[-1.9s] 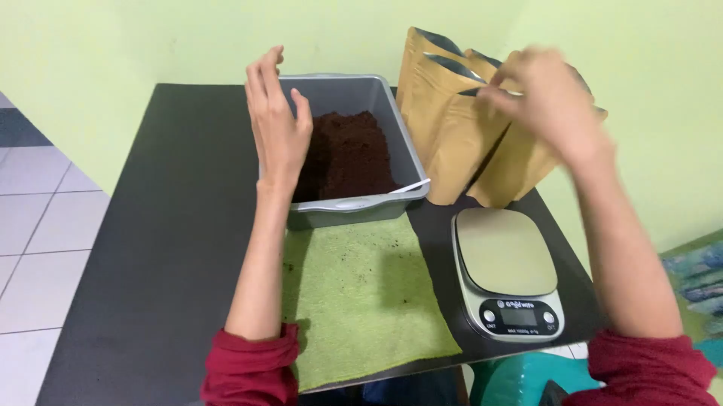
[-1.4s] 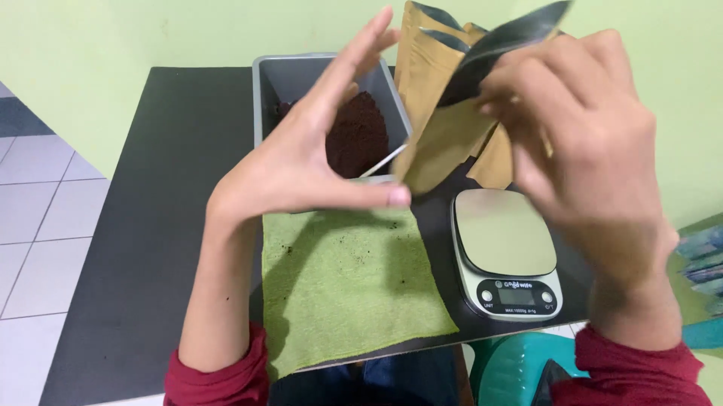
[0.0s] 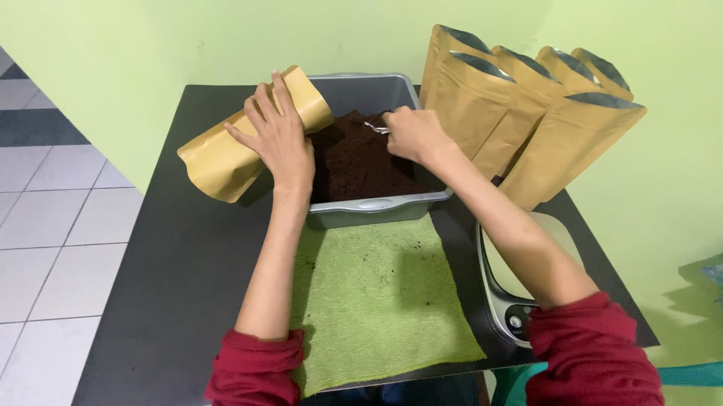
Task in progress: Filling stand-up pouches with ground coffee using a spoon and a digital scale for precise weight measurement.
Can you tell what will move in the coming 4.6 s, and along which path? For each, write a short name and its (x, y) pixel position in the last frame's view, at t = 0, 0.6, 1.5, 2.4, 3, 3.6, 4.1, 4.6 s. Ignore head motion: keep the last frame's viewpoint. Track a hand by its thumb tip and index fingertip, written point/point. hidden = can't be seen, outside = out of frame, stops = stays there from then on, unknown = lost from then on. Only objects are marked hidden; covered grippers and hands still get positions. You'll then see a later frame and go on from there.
kraft paper stand-up pouch: (251, 138) (258, 152) stops
white plastic spoon: (378, 129) (378, 172) (345, 122) (356, 169) (333, 122) (403, 167) hidden hidden
left hand: (276, 134)/(272, 74) (285, 141)/(250, 92) (277, 143)/(262, 95) (291, 149)/(263, 97) (269, 132)/(264, 90) (271, 134)/(264, 92) (269, 139)/(265, 92) (267, 139)/(264, 92)
right hand: (399, 131)/(398, 133) (389, 165)/(398, 162) (358, 128)/(354, 120) (378, 162)/(376, 157) (351, 130)/(343, 134) (418, 162)/(406, 155) (395, 116)/(395, 131) (393, 117)/(389, 128)

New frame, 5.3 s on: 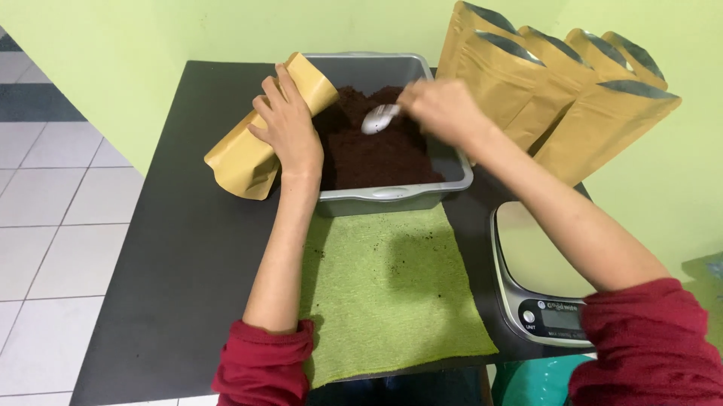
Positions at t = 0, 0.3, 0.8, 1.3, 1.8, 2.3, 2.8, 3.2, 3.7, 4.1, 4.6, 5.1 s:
white plastic spoon: (385, 115) (393, 96) (354, 115) (383, 133) (380, 149) (388, 89) (389, 93) (389, 96) (390, 100) (392, 135) (374, 110) (383, 130)
left hand: (277, 119)/(275, 67) (284, 122)/(273, 67) (287, 119)/(278, 71) (289, 131)/(276, 72) (281, 122)/(275, 68) (282, 122)/(275, 68) (280, 124)/(276, 67) (278, 119)/(276, 69) (281, 119)/(276, 67) (277, 117)/(274, 69) (275, 116)/(274, 69) (282, 120)/(275, 68)
right hand: (416, 94)/(412, 105) (409, 91)/(405, 98) (357, 121)/(356, 118) (403, 120)/(407, 125) (391, 140)/(393, 137) (405, 77)/(407, 76) (414, 115)/(417, 128) (419, 137)/(432, 140) (418, 104)/(411, 102) (408, 140)/(401, 143) (404, 117)/(403, 120) (403, 143)/(404, 150)

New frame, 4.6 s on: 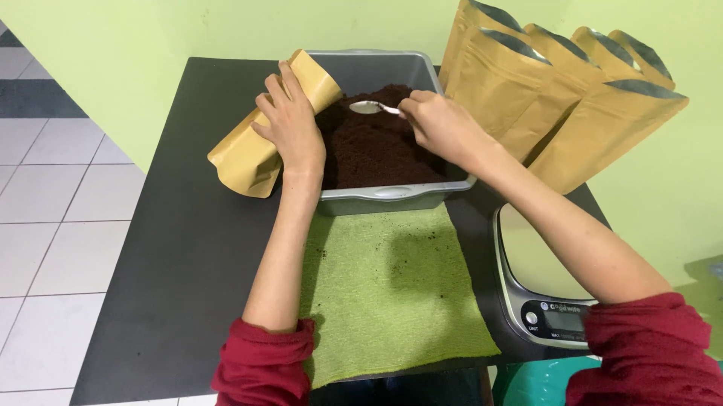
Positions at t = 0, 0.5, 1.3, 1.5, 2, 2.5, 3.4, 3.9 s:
white plastic spoon: (377, 107) (386, 128) (372, 124) (363, 151) (362, 134) (351, 157) (389, 124) (381, 131)
right hand: (408, 115)/(407, 118) (406, 141)/(407, 148) (414, 139)/(403, 135) (375, 146)/(383, 154) (374, 124)/(405, 129) (349, 154)/(364, 146) (404, 138)/(404, 141) (409, 141)/(404, 144)

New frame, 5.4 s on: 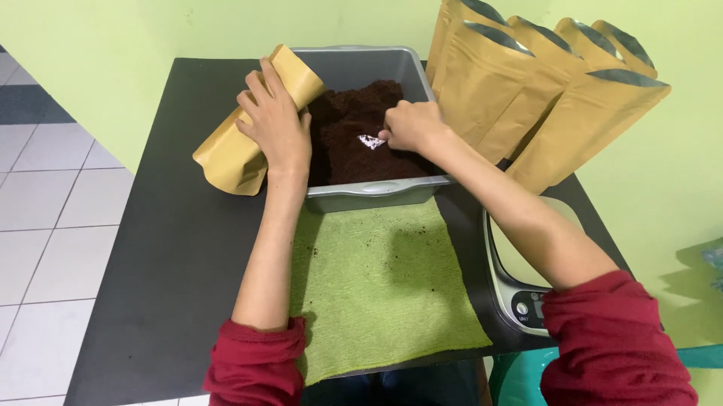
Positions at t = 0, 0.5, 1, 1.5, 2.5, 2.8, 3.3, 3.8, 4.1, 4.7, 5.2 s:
kraft paper stand-up pouch: (256, 122) (244, 72) (266, 116) (262, 121) (267, 108) (280, 106) (267, 108) (299, 83) (305, 86) (319, 38) (360, 42)
white plastic spoon: (374, 141) (369, 119) (375, 123) (377, 141) (409, 116) (388, 121) (400, 114) (400, 135) (403, 131) (397, 135) (393, 132)
left hand: (305, 115)/(261, 60) (294, 67)/(205, 1) (321, 127)/(298, 64) (318, 140)/(306, 75) (313, 138)/(322, 76) (327, 140)/(344, 77) (314, 141)/(322, 74) (346, 105)/(307, 21) (356, 94)/(305, 17) (378, 37)/outside outside
right hand: (379, 133)/(391, 133) (406, 114)/(397, 119) (388, 122)/(394, 134) (375, 133)/(385, 150) (412, 105)/(430, 129) (388, 108)/(409, 131) (416, 104)/(434, 128) (412, 125)/(423, 148) (418, 126)/(436, 143) (416, 133)/(429, 143) (413, 132)/(422, 137)

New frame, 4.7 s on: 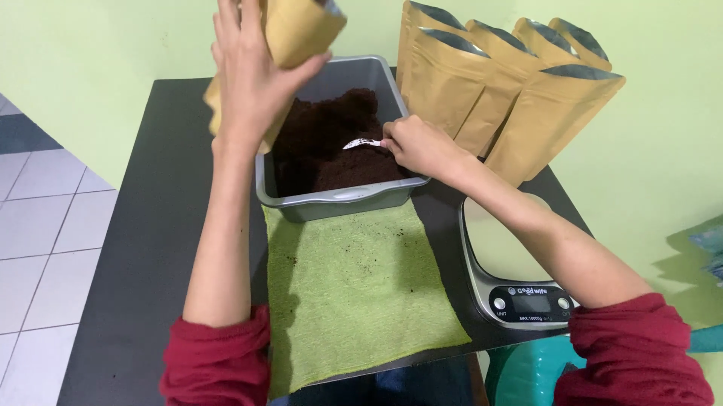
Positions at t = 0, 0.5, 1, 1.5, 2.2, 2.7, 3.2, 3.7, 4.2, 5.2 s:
kraft paper stand-up pouch: (275, 56) (315, 57) (201, 88) (239, 140) (237, 136) (248, 132) (239, 134) (242, 132) (241, 134) (248, 130)
white plastic spoon: (367, 143) (364, 141) (379, 145) (351, 152) (383, 118) (338, 120) (373, 120) (354, 158) (378, 134) (334, 111)
left hand: (333, 52)/outside outside (267, 68)/outside (306, 152)/(280, 100) (301, 163)/(287, 94) (313, 163)/(300, 88) (299, 153)/(274, 89) (304, 153)/(282, 85) (303, 158)/(287, 89) (310, 154)/(290, 84)
right hand: (386, 140)/(399, 149) (383, 139)/(392, 143) (400, 142)/(405, 141) (357, 144)/(360, 157) (396, 106)/(405, 129) (335, 111)/(348, 129) (401, 111)/(405, 123) (357, 150)/(363, 166) (388, 126)/(392, 143) (348, 108)/(357, 106)

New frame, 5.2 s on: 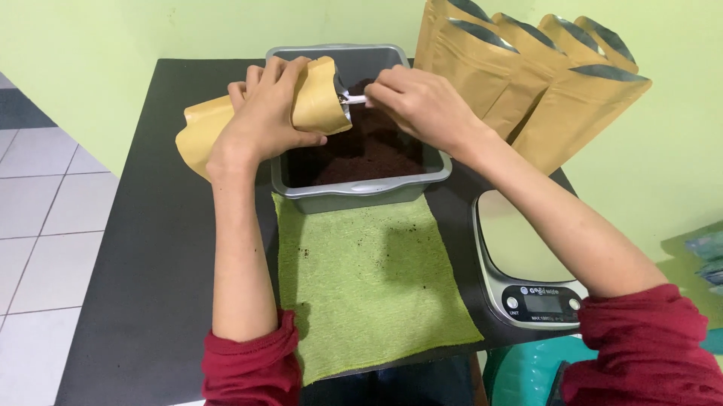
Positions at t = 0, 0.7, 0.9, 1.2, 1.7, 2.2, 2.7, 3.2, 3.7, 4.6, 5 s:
kraft paper stand-up pouch: (264, 115) (239, 75) (244, 79) (266, 99) (265, 117) (262, 124) stops
white plastic spoon: (355, 99) (365, 98) (354, 102) (354, 122) (364, 134) (413, 104) (359, 105) (359, 77) (381, 126) (390, 129) (410, 98)
left hand: (327, 143)/(309, 69) (281, 41)/outside (297, 59)/outside (318, 105)/(267, 24) (320, 135)/(295, 64) (319, 150)/(307, 80) (325, 156)/(316, 75) (322, 145)/(300, 70) (318, 146)/(301, 72) (319, 148)/(304, 74) (320, 150)/(306, 78)
right hand: (370, 97)/(380, 96) (395, 92)/(392, 100) (387, 96)/(378, 99) (373, 116)/(370, 124) (379, 124)/(375, 139) (432, 91)/(438, 112) (373, 92)/(377, 114) (394, 80)/(391, 78) (405, 121)/(401, 125) (403, 120)/(404, 133) (430, 84)/(447, 107)

